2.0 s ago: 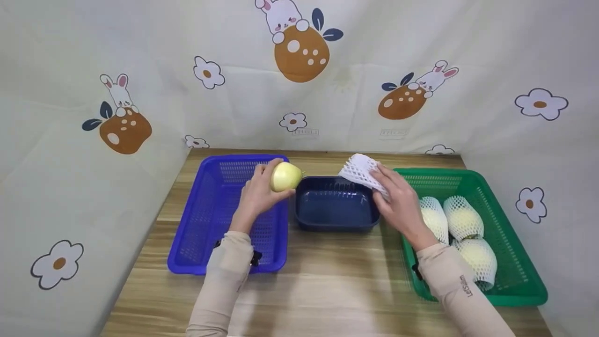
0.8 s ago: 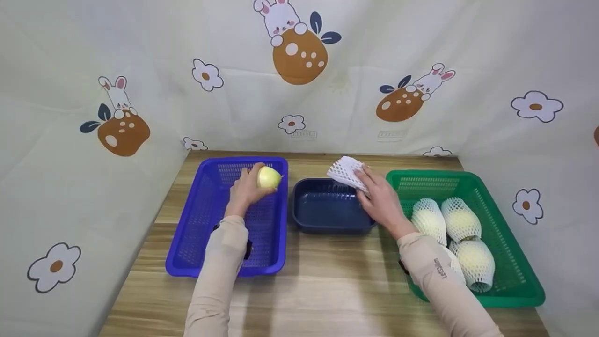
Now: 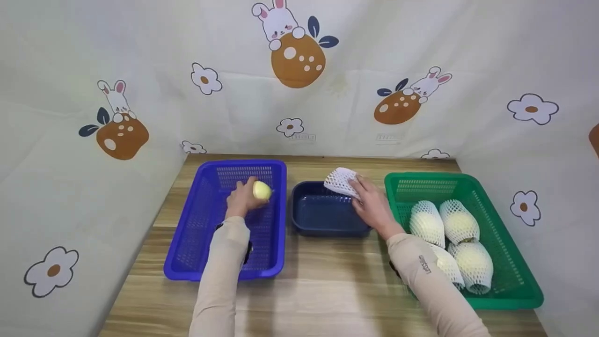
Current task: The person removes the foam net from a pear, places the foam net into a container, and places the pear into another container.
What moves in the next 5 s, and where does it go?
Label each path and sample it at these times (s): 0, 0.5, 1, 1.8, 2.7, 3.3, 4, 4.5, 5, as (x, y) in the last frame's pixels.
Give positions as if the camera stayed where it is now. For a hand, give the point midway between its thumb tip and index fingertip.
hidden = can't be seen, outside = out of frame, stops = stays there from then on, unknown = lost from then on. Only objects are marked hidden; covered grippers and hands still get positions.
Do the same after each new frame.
yellow pear: (260, 192) (260, 197) (260, 205) (259, 212) (254, 212) (251, 214) (241, 214) stops
white foam net: (342, 183) (340, 189) (337, 198) (339, 208) (341, 208) (342, 208) (349, 212) stops
left hand: (258, 193) (259, 199) (258, 205) (257, 212) (250, 213) (249, 211) (277, 176) (299, 178) (297, 190)
right hand: (348, 191) (341, 198) (333, 208) (333, 217) unknown

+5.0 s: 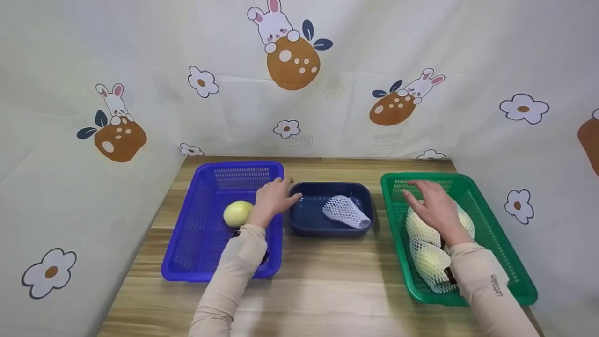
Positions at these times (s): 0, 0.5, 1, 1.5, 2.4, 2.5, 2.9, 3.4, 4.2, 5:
yellow pear: (431, 262) (431, 262) (431, 262) (431, 262) (431, 262) (431, 262) (430, 263) (429, 263) (432, 259) (434, 237)
white foam net: (431, 266) (431, 266) (431, 266) (431, 266) (431, 266) (431, 266) (428, 268) (428, 267) (432, 262) (433, 240)
left hand: (293, 191) (293, 199) (291, 207) stops
right hand: (402, 191) (410, 213) (414, 227) (418, 237) (420, 255) (418, 256) (416, 260) (416, 263) (417, 257) (422, 233)

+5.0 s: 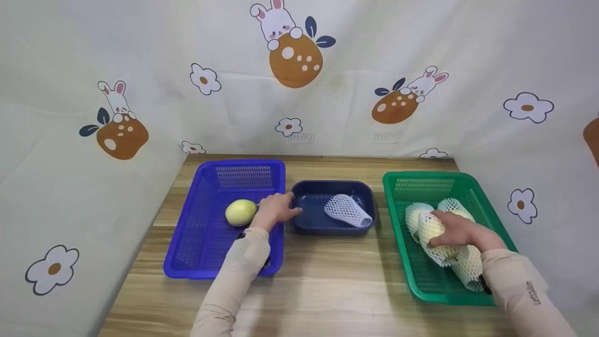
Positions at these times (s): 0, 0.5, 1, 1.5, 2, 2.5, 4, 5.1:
yellow pear: (437, 236) (437, 227) (434, 219) (421, 217) (415, 214) (405, 214) (385, 218) (368, 223)
white foam net: (438, 239) (437, 230) (434, 222) (421, 220) (415, 217) (405, 217) (385, 221) (368, 226)
right hand: (424, 232) (425, 224) (423, 216) (410, 214) (403, 211) (394, 212) (375, 216) (359, 223)

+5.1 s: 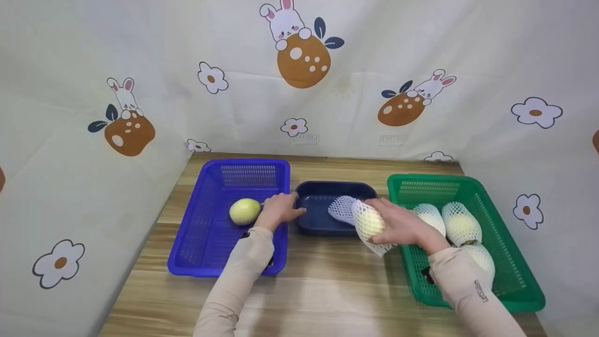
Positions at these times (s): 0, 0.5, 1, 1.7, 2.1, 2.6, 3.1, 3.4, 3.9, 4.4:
yellow pear: (373, 225) (365, 229) (358, 235) (351, 242) (346, 246) (342, 255) (340, 258) stops
white foam net: (373, 227) (365, 231) (358, 238) (351, 244) (346, 248) (342, 257) (340, 260) stops
right hand: (364, 224) (357, 228) (350, 234) (342, 242) (338, 248) (334, 256) (333, 259) stops

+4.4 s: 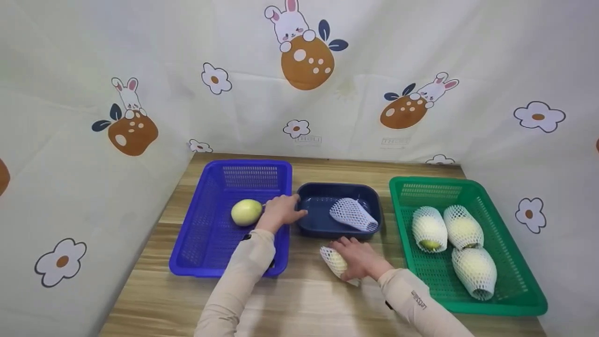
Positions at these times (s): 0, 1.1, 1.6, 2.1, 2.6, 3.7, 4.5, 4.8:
left hand: (298, 210) (301, 211) (320, 212) (337, 236) (332, 251) stops

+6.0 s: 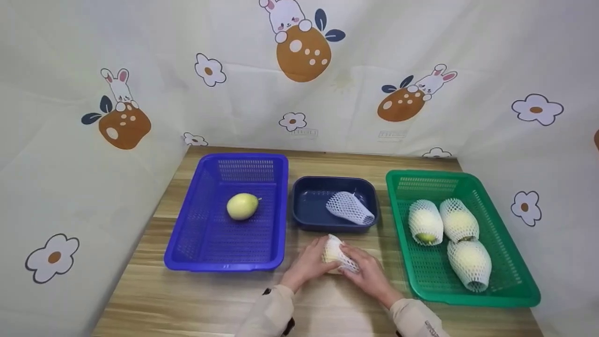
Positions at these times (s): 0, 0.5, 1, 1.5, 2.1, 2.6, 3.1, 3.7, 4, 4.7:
right hand: (336, 260) (334, 259) (338, 260) (337, 261) (340, 261) (340, 261) (343, 260) (347, 257) (347, 257) (356, 252)

